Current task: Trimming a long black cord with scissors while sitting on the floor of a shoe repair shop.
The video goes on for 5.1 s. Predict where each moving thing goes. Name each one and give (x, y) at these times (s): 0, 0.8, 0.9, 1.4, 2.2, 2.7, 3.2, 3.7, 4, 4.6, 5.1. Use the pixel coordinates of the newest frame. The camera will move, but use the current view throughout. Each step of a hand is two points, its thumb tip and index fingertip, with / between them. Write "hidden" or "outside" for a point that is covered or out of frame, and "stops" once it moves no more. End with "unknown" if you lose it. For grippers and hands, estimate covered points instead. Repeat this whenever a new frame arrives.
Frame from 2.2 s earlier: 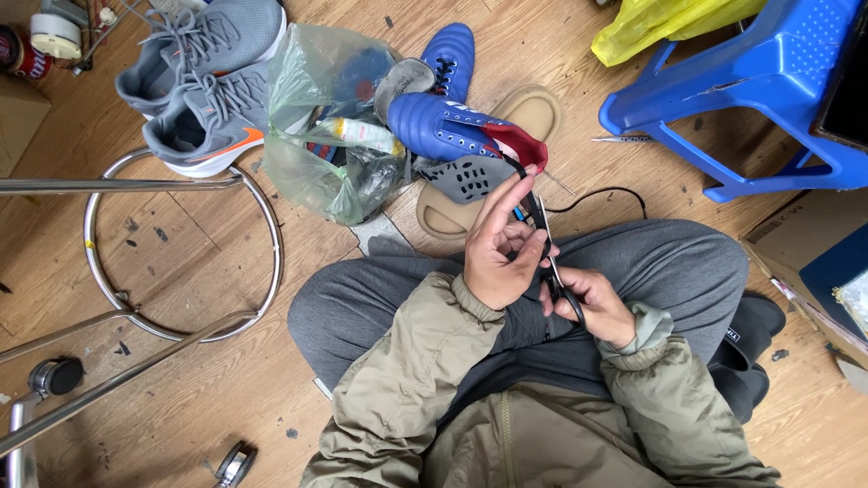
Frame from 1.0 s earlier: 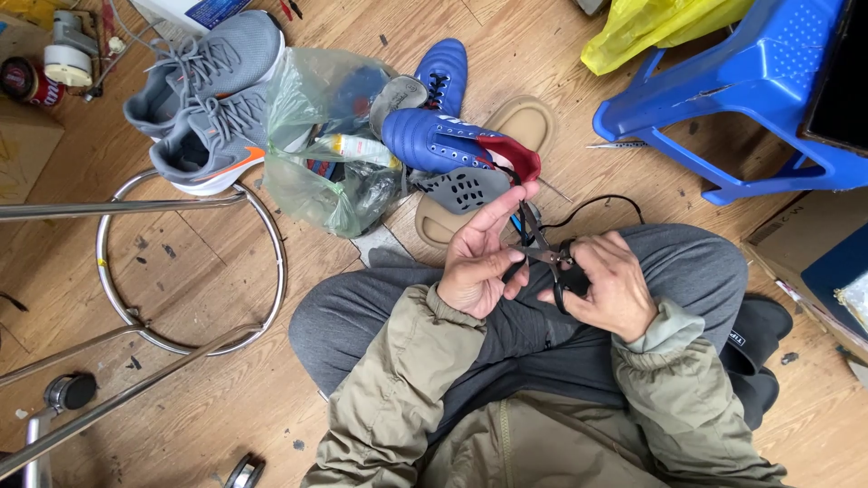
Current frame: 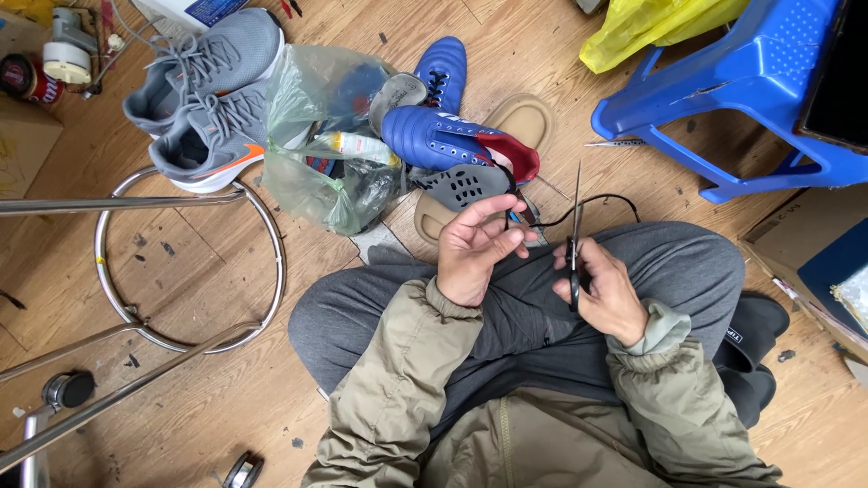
black-handled scissors: (574, 247) (585, 147) (579, 140) (586, 120) (616, 150) (609, 224) (593, 224) (659, 213) (687, 193) (656, 182) (624, 159)
long black cord: (522, 225) (530, 232) (526, 235) (480, 281) (510, 275) (513, 267) (366, 288) (372, 297) (404, 291) (420, 302) (462, 312)
left hand: (516, 234)/(512, 196) (510, 267)/(510, 252) (506, 284)/(505, 266) (375, 463)/(365, 442) (443, 378)/(441, 347) (480, 264)/(483, 267) (123, 332)/(105, 373) (102, 340)/(83, 373) (185, 348)/(174, 357) (229, 396)/(222, 405) (336, 419)/(337, 396)
right hand: (551, 288)/(555, 258) (531, 191)/(547, 180) (530, 178)/(547, 169) (555, 145)/(564, 137) (579, 196)/(600, 185) (540, 272)/(560, 253) (547, 267)/(557, 255) (585, 263)/(602, 246) (598, 240)/(619, 226) (593, 220)/(611, 207) (578, 230)/(583, 210)

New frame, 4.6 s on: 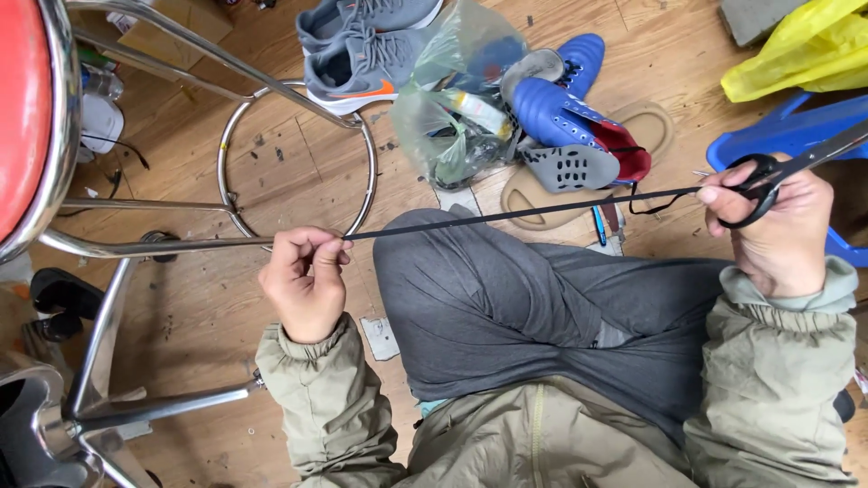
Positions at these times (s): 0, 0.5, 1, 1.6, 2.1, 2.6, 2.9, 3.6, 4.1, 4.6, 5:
black-handled scissors: (793, 165) (765, 137) (657, 191) (700, 104) (678, 84) (674, 231) (673, 243) (649, 253) stops
long black cord: (522, 213) (545, 249) (641, 227) (669, 183) (644, 173) (645, 150) (639, 156) (652, 163) stops
left hand: (333, 239)/(329, 241) (393, 315)/(401, 295) (630, 226)/(644, 230) (651, 211)/(663, 192) (644, 204)/(652, 154) (647, 165)/(654, 103) (637, 174)/(651, 109) (645, 197)/(662, 116) stops
right hand: (709, 193)/(733, 183) (689, 200)/(701, 182) (664, 219)/(674, 215) (701, 157)/(697, 147) (670, 128)/(671, 117) (640, 276)/(650, 251) (656, 288)/(644, 291) (638, 291)/(619, 290) (628, 291)/(620, 295) stops

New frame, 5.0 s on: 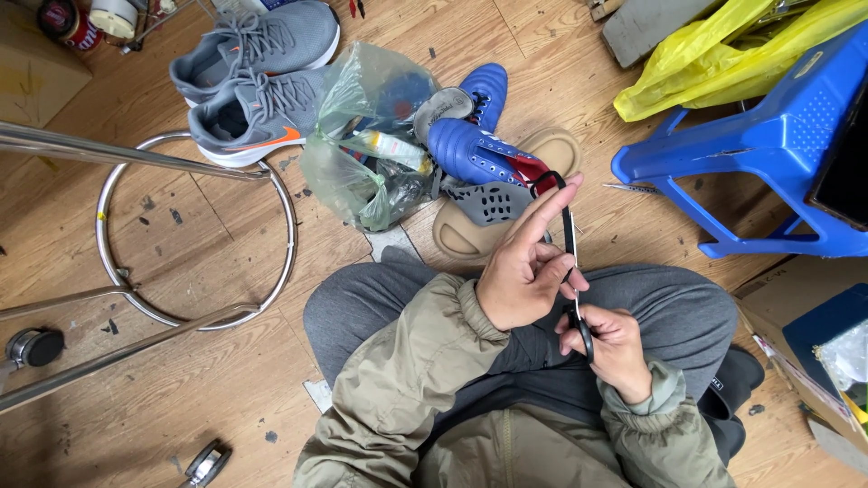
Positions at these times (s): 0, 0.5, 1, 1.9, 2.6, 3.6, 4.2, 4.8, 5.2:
black-handled scissors: (576, 291) (577, 295) (575, 292) (580, 292) (583, 279) (590, 280) (578, 286) (570, 284) (579, 281)
long black cord: (567, 224) (569, 224) (568, 225) (572, 230) (571, 226) (536, 211) (534, 211) (537, 221) (539, 223)
left hand: (566, 250)/(570, 179) (566, 253)/(573, 184) (565, 251)/(572, 182) (571, 254)/(575, 189) (569, 254)/(574, 186) (535, 215)/(548, 184) (542, 227)/(537, 179) (538, 240)/(538, 187) (540, 240)/(543, 187)
right hand: (560, 334)/(561, 337) (566, 337)/(555, 335) (562, 334)/(561, 336) (566, 333)/(554, 328) (565, 328)/(562, 328) (582, 334)/(556, 311) (567, 333)/(551, 319) (555, 332)/(563, 324) (567, 324)/(581, 319)

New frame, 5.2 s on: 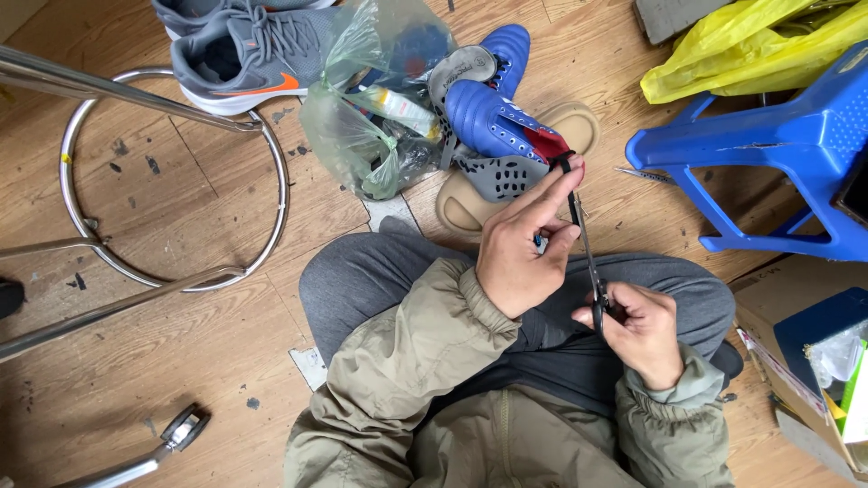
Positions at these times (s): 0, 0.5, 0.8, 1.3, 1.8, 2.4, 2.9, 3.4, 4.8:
black-handled scissors: (593, 268) (597, 268) (596, 267) (601, 271) (594, 265) (597, 266) (598, 267) (596, 267) (605, 282)
long black cord: (572, 206) (576, 205) (575, 205) (583, 208) (585, 205) (585, 208) (589, 209) (588, 207) (584, 213)
left hand: (569, 224)/(585, 166) (576, 224)/(589, 167) (576, 224)/(589, 167) (580, 227)/(590, 167) (585, 229)/(600, 166) (583, 231)/(594, 165) (586, 230)/(598, 164) (586, 229)/(598, 162) (581, 238)/(585, 168)
right hand: (576, 312)/(590, 307) (584, 310)/(605, 312) (584, 307)/(604, 310) (576, 317)/(588, 299) (574, 305)/(589, 297) (585, 302)/(600, 304) (574, 314)/(588, 296) (579, 308)/(594, 302) (605, 326)/(586, 322)

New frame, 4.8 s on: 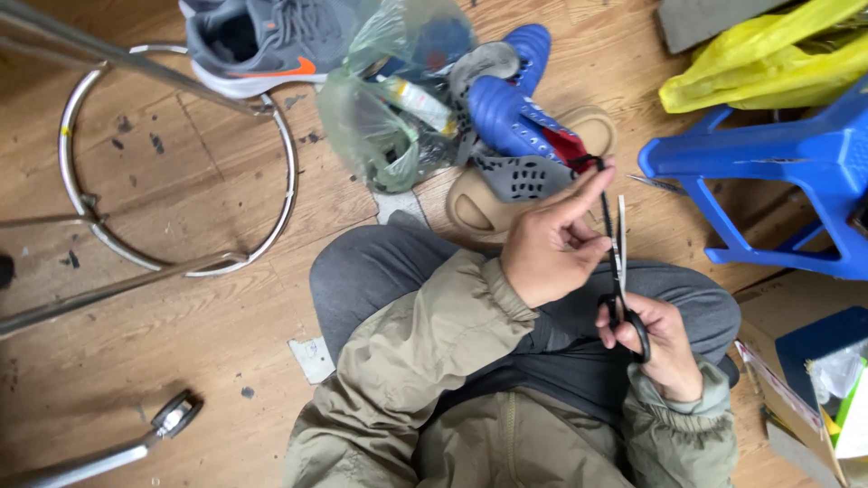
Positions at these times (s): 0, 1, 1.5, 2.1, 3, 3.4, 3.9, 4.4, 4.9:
black-handled scissors: (620, 285) (623, 280) (620, 285) (610, 278) (601, 273) (621, 271) (615, 271) stops
right hand: (619, 329)/(597, 325) (609, 325)/(607, 323) (608, 330)/(597, 328) (594, 318)/(599, 329) (583, 312)/(593, 324) (597, 308)/(607, 300) (599, 312)/(626, 309) (602, 309)/(630, 315) (601, 303)/(627, 310)

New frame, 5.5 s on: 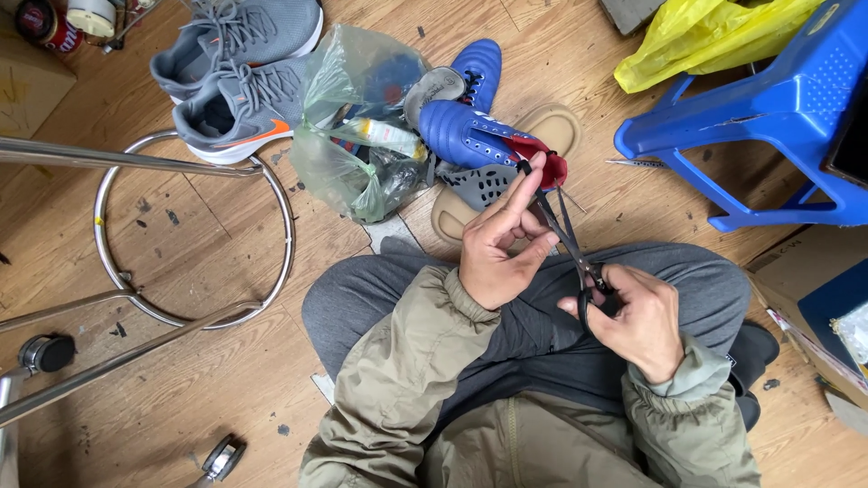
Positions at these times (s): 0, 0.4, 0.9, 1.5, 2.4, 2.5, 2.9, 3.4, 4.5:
black-handled scissors: (578, 260) (580, 263) (583, 269) (575, 266) (573, 266) (573, 264) (574, 265) (571, 267) (598, 271)
long black cord: (544, 209) (544, 209) (545, 213) (542, 209) (546, 212) (547, 213) (547, 212) (541, 211) (545, 230)
left hand: (555, 231)/(535, 169) (556, 232)/(536, 170) (555, 231)/(534, 168) (552, 230)/(536, 169) (554, 233)/(541, 170) (556, 232)/(546, 171) (552, 232)/(541, 173) (552, 234)/(533, 166) (577, 243)/(557, 211)
right hand: (565, 301)/(592, 293) (570, 301)/(598, 300) (565, 310)/(583, 296) (563, 302)/(589, 297) (556, 306)/(577, 289) (558, 304)/(582, 292) (560, 302)/(590, 306) (559, 302)/(587, 299) (597, 297)/(647, 286)

